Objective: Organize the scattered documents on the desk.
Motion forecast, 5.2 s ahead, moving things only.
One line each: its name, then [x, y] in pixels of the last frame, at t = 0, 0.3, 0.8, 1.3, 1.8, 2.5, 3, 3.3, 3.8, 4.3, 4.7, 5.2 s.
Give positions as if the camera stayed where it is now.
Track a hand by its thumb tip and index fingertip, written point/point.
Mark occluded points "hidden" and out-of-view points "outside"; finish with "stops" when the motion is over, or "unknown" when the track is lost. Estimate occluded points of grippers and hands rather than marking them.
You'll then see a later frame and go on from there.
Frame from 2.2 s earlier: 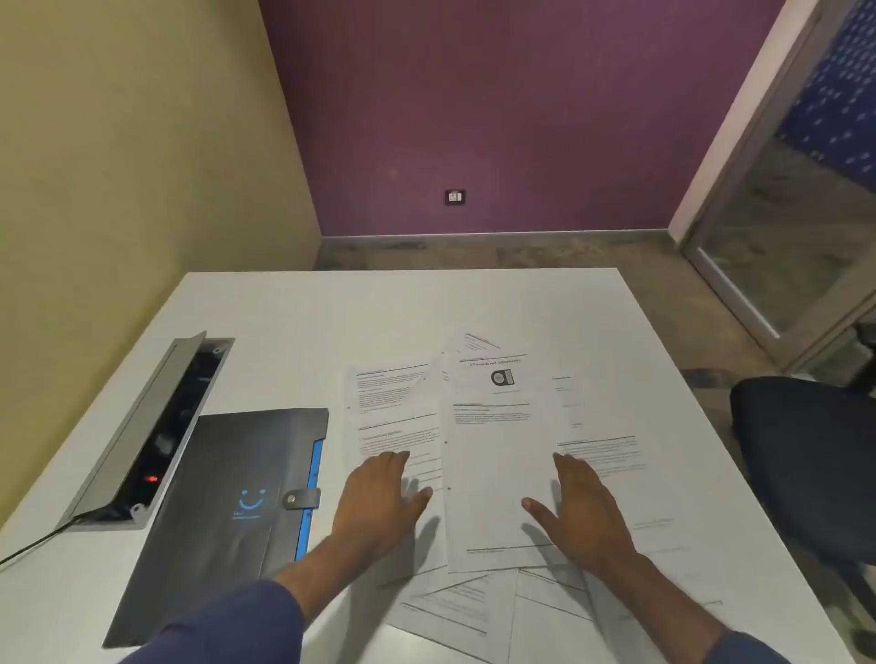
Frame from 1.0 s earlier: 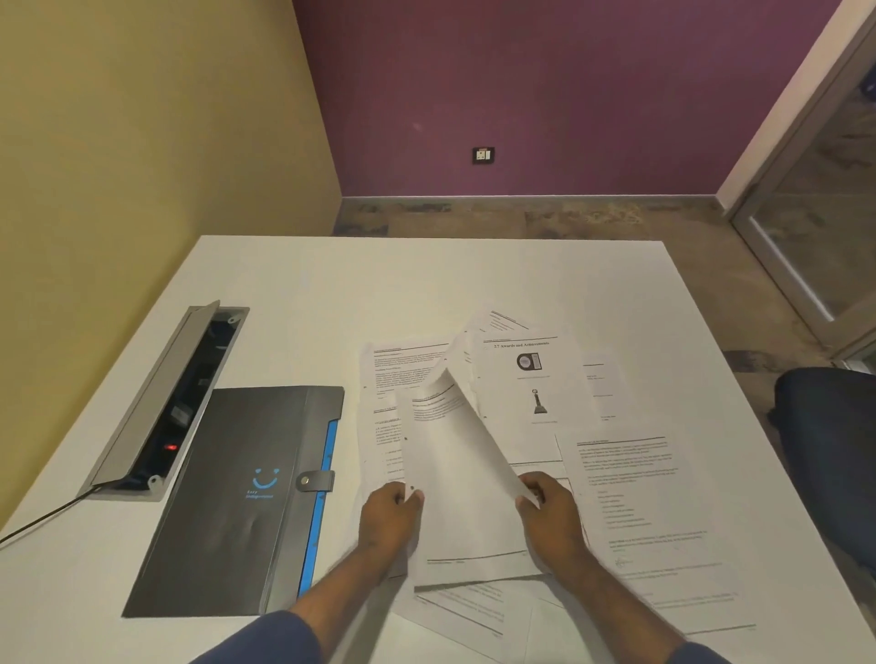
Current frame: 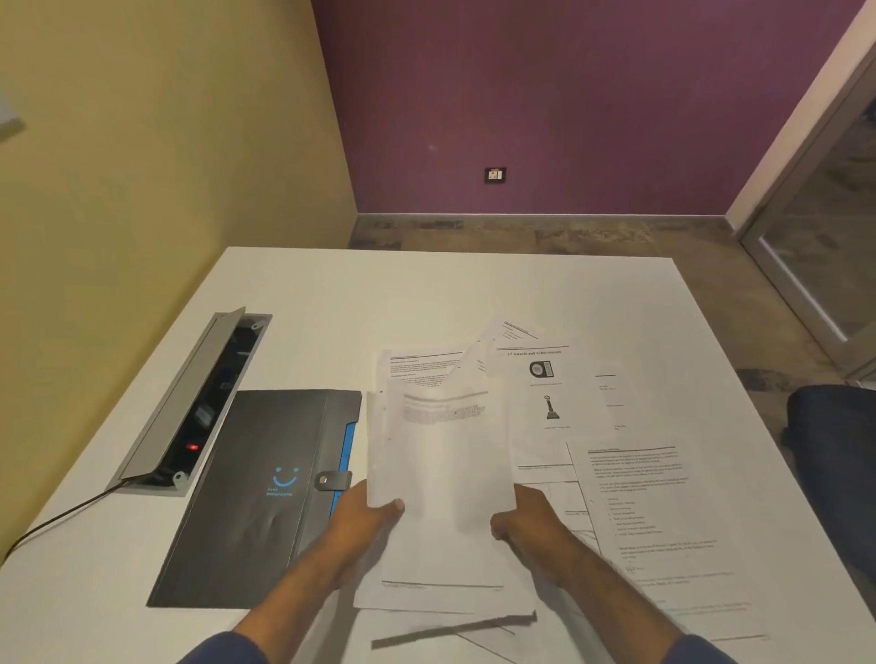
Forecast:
stack of printed documents: [443, 496] [462, 448] [505, 471] [474, 465] [416, 467] [422, 479] [433, 534] [448, 507] [452, 514] [452, 515] [462, 472] [470, 441]
sheet with award pictures: [547, 394] [547, 394] [547, 394] [547, 394] [547, 394] [512, 371] [439, 450] [453, 477] [474, 523] [466, 537] hidden hidden
sheet with bullet list: [662, 534] [662, 534] [662, 534] [662, 534] [662, 534] [662, 534] [662, 534] [662, 534] [665, 535] [523, 445] [478, 455] hidden
left hand: [401, 504]/[401, 488] [416, 488]/[410, 461] [453, 479]/[450, 460] [410, 467]/[418, 470] [365, 455]/[363, 437] [376, 472]/[382, 459] [415, 453]/[422, 457] [419, 478]/[417, 467] [413, 511]/[419, 488] [422, 512]/[429, 485] [438, 463]/[443, 448] [412, 438]/[418, 420]
right hand: [503, 540]/[491, 518] [515, 493]/[512, 469] [536, 492]/[546, 480] [541, 505]/[543, 483] [511, 464]/[521, 442] [494, 463]/[500, 466] [432, 542]/[440, 545] [481, 512]/[485, 502] [610, 547]/[612, 541] [501, 483]/[508, 483] [446, 488]/[437, 477] [522, 449]/[569, 413]

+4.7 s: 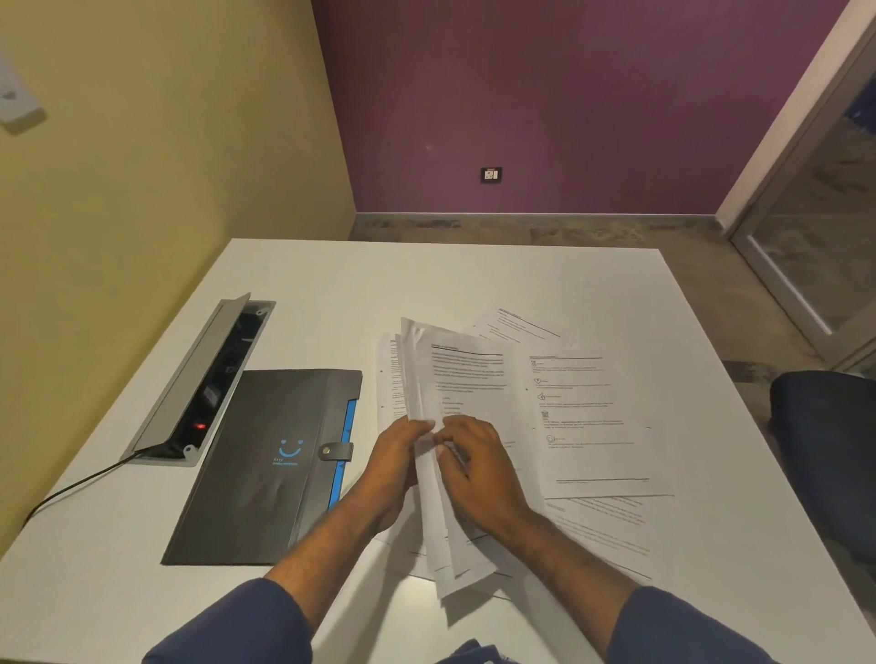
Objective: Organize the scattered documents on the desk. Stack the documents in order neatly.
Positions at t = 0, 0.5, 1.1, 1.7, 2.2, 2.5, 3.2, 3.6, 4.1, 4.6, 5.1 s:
stack of printed documents: [457, 431] [465, 404] [474, 397] [475, 425] [448, 375] [448, 390] [483, 434] [483, 400] [480, 433] [480, 445] [464, 427]
left hand: [435, 422]/[440, 412] [411, 399]/[416, 384] [428, 401]/[426, 376] [439, 409]/[430, 392] [391, 379]/[390, 364] [395, 384]/[403, 378] [389, 399]/[394, 389] [409, 401]/[406, 388] [421, 451]/[417, 434] [394, 402]/[365, 379] [439, 443]/[438, 434]
right hand: [443, 444]/[434, 436] [512, 411]/[557, 381] [517, 407]/[522, 387] [515, 424]/[517, 409] [521, 438]/[530, 428] [513, 439]/[509, 416] [559, 433]/[548, 408] [550, 411]/[546, 395] [535, 485]/[533, 478] [524, 479]/[520, 462] [492, 483]/[494, 456]

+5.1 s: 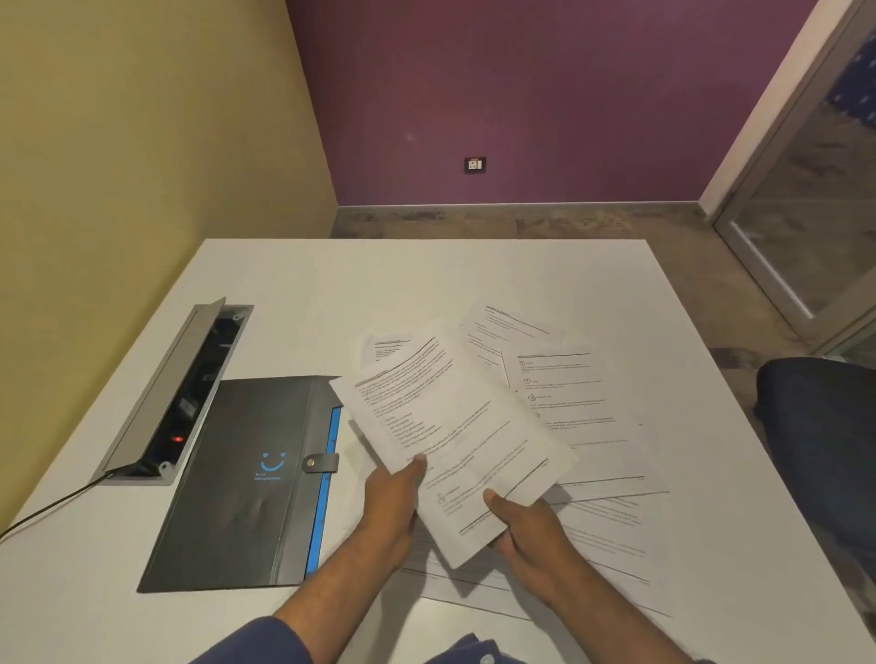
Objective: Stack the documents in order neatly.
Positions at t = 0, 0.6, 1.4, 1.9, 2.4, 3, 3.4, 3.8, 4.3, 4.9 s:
stack of printed documents: [452, 435] [460, 447] [523, 438] [546, 437] [541, 441] [547, 445] [542, 446] [529, 457] [527, 454] [490, 444]
sheet with printed table: [461, 527] [461, 527] [461, 527] [455, 457] [433, 433] [456, 403] [442, 404] [408, 440] [404, 376] [471, 460]
sheet with device picture: [493, 335] [493, 335] [493, 335] [493, 335] [493, 335] [515, 244] [488, 221] [452, 249] [457, 131] [501, 280]
left hand: [427, 454]/[425, 443] [412, 457]/[419, 444] [437, 419]/[422, 408] [439, 441]/[415, 430] [415, 387]/[416, 393] [450, 370]/[441, 362] [430, 373]/[421, 382] [376, 405]/[377, 411] [357, 339]/[357, 330] [423, 399]/[425, 392]
right hand: [482, 495]/[484, 465] [508, 445]/[507, 439] [555, 440]/[559, 428] [574, 445]/[575, 432] [571, 446]/[575, 437] [573, 451]/[575, 444] [573, 456]/[579, 446] [566, 463]/[564, 455] [561, 462]/[557, 448] [530, 428]/[515, 409]

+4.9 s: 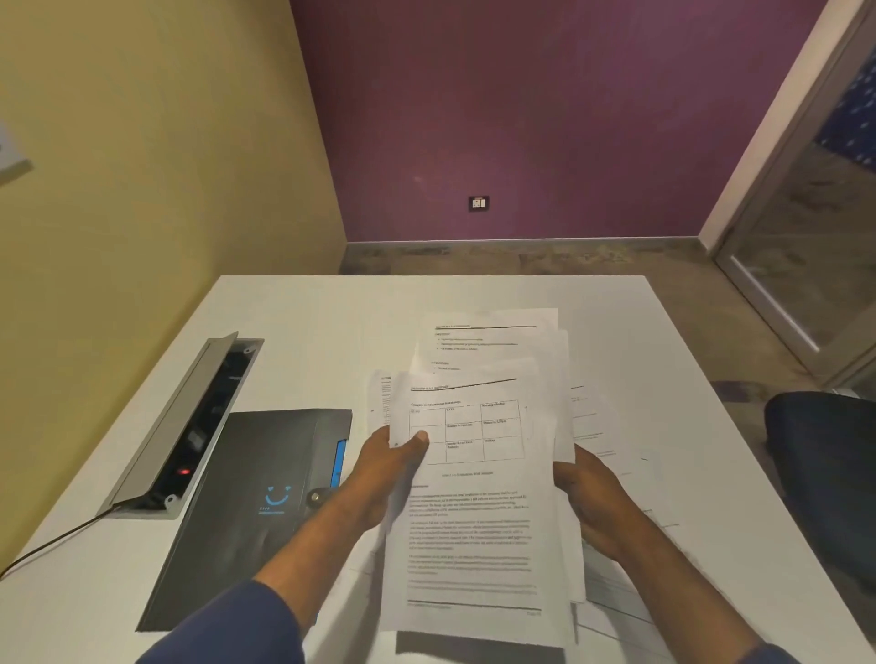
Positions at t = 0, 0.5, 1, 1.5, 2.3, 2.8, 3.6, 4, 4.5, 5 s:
stack of printed documents: [493, 479] [491, 466] [487, 387] [487, 443] [457, 401] [465, 464] [475, 491] [473, 440] [477, 471] [486, 466]
sheet with printed table: [474, 496] [491, 494] hidden hidden hidden hidden hidden hidden hidden hidden
left hand: [427, 433]/[429, 426] [453, 438]/[457, 423] [439, 419]/[437, 389] [444, 424]/[445, 404] [399, 403]/[405, 394] [398, 454]/[397, 449] [406, 454]/[410, 452] [406, 434]/[403, 424] [415, 478]/[412, 463] [391, 434]/[349, 410]
right hand: [532, 463]/[517, 444] [521, 448]/[512, 428] [519, 432]/[523, 412] [530, 432]/[534, 414] [536, 472]/[525, 458] [527, 487]/[526, 463] [547, 476]/[540, 459] [532, 463]/[528, 448] [536, 515]/[536, 506] [533, 507]/[531, 486]

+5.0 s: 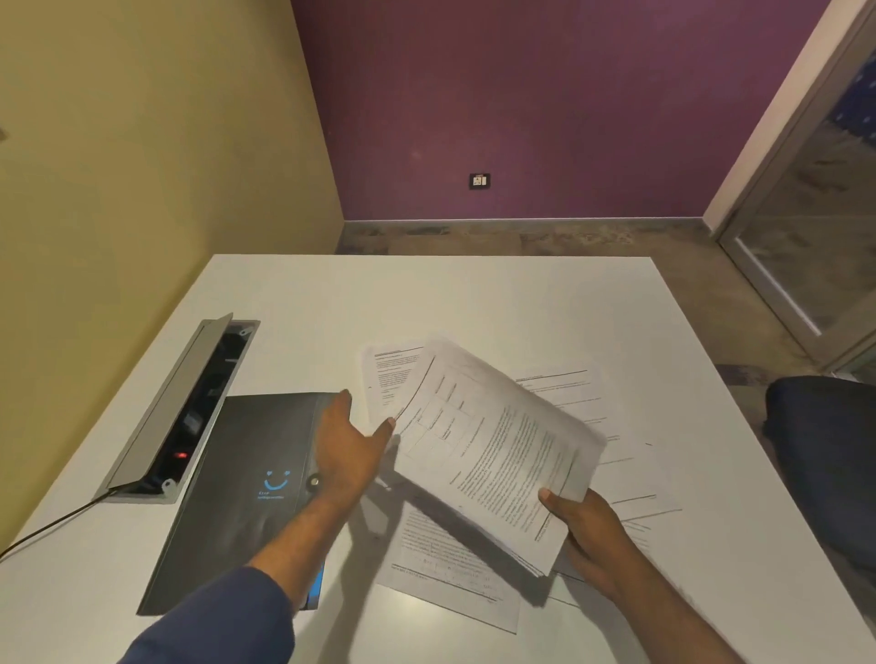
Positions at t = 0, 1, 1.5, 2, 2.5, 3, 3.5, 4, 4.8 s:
stack of printed documents: [490, 452] [463, 476] [493, 480] [488, 462] [548, 459] [562, 435] [567, 455] [557, 478] [568, 458]
sheet with dense paragraphs: [391, 375] [391, 375] [391, 375] [391, 375] [450, 388] [480, 353] [479, 419] [488, 451] [552, 481]
sheet with text and formula: [449, 568] [449, 568] [449, 568] [449, 568] [449, 568] [449, 568] [449, 568] [483, 533] [552, 596]
left hand: [393, 420]/[349, 395] [419, 495]/[426, 459] [441, 491]/[450, 467] [366, 461]/[360, 454] [410, 439]/[366, 442] [399, 420]/[396, 422] [411, 486]/[411, 474] [425, 497]/[418, 498] [422, 474]/[422, 466]
right hand: [537, 493]/[535, 473] [531, 488]/[520, 479] [534, 500]/[526, 484] [526, 488]/[524, 471] [588, 481]/[581, 466] [600, 462]/[594, 447] [604, 482]/[598, 465] [597, 510]/[590, 492] [577, 485]/[568, 467]

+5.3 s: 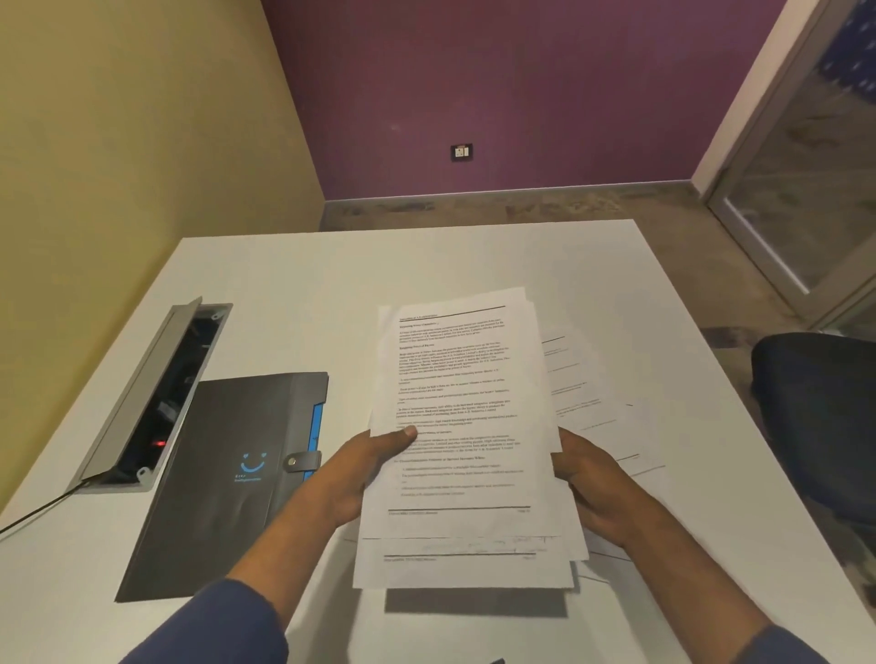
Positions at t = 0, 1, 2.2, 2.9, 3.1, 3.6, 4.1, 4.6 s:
stack of printed documents: [465, 438] [478, 421] [445, 383] [473, 448] [480, 440] [477, 430] [498, 433] [474, 424]
left hand: [420, 434]/[431, 433] [439, 416]/[425, 380] [392, 387]/[405, 385] [392, 421]/[399, 419] [393, 421]/[402, 410] [416, 462]/[417, 451] [403, 421]/[404, 411] [446, 438]/[456, 435]
right hand: [525, 466]/[506, 435] [523, 425]/[525, 404] [511, 432]/[511, 402] [549, 454]/[531, 427] [550, 444]/[539, 416] [534, 475]/[537, 467] [544, 461]/[542, 444] [505, 477]/[511, 447]

